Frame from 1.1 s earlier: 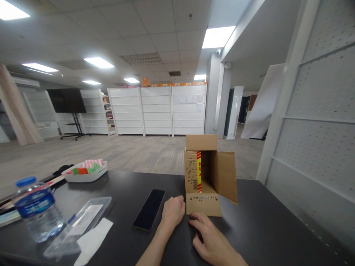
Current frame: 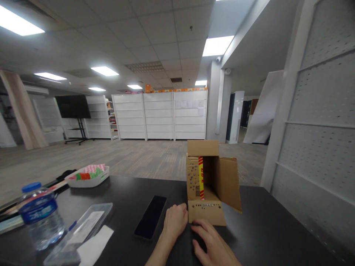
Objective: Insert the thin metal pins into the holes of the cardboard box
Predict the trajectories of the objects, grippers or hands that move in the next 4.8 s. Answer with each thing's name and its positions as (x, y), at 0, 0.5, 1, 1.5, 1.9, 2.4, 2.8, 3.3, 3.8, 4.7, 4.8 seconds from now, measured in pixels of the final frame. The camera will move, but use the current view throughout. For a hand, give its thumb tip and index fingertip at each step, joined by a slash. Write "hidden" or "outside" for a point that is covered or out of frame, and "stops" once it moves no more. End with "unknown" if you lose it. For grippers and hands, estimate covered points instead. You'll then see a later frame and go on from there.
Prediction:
right hand: (198, 243)/(190, 230) (204, 220)/(200, 210) (207, 210)/(204, 196) (207, 211)/(204, 198) (206, 211)/(203, 200) (206, 211)/(202, 201) (206, 211)/(201, 204) (205, 209)/(201, 206) (206, 209)/(202, 206) (203, 204)/(203, 205) (203, 204)/(203, 205)

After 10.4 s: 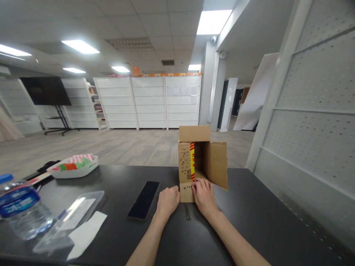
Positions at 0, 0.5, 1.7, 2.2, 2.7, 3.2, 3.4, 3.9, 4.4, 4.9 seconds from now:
thin metal pin: hidden hidden (192, 193) (189, 211) (188, 211) hidden hidden hidden hidden hidden
right hand: (195, 186)/(193, 187) (194, 187)/(193, 189) (196, 199)/(193, 201) (193, 217)/(191, 223) (192, 218)/(186, 220) (190, 221)/(182, 217) stops

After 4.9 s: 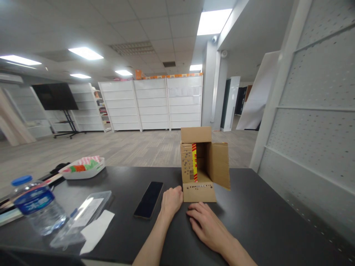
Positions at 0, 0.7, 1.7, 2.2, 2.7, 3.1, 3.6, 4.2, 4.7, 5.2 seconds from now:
thin metal pin: hidden hidden hidden hidden hidden hidden hidden hidden (193, 182) (197, 201)
right hand: (193, 219)/(186, 216) (198, 203)/(193, 197) (200, 189)/(196, 185) (200, 187)/(197, 186) (199, 186)/(196, 185) (200, 186)/(197, 185) (199, 187)/(197, 187) (198, 187)/(197, 188) (195, 191)/(191, 185) (201, 207)/(197, 208)

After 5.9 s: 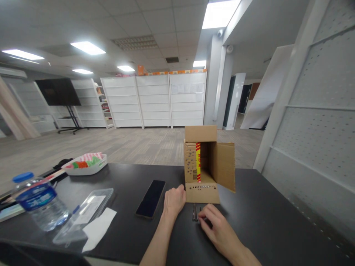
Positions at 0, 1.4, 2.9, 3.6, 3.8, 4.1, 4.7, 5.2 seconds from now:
right hand: (202, 218)/(200, 222) (202, 222)/(197, 225) (203, 188)/(201, 182) (203, 188)/(201, 187) stops

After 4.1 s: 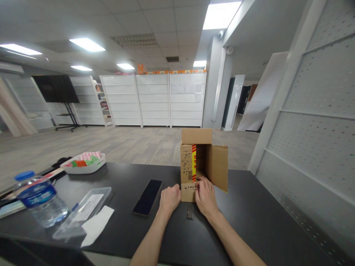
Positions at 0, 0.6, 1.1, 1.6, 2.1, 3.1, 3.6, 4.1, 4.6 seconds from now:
thin metal pin: hidden hidden hidden hidden (195, 182) (199, 199) (195, 210) (193, 210) (192, 211)
right hand: (199, 189)/(196, 187) (200, 188)/(196, 187) (199, 187)/(196, 187) (198, 187)/(196, 186) (197, 190)/(193, 184) (200, 209)/(197, 211) (199, 216)/(200, 222) (198, 218)/(195, 222) (197, 219)/(192, 221)

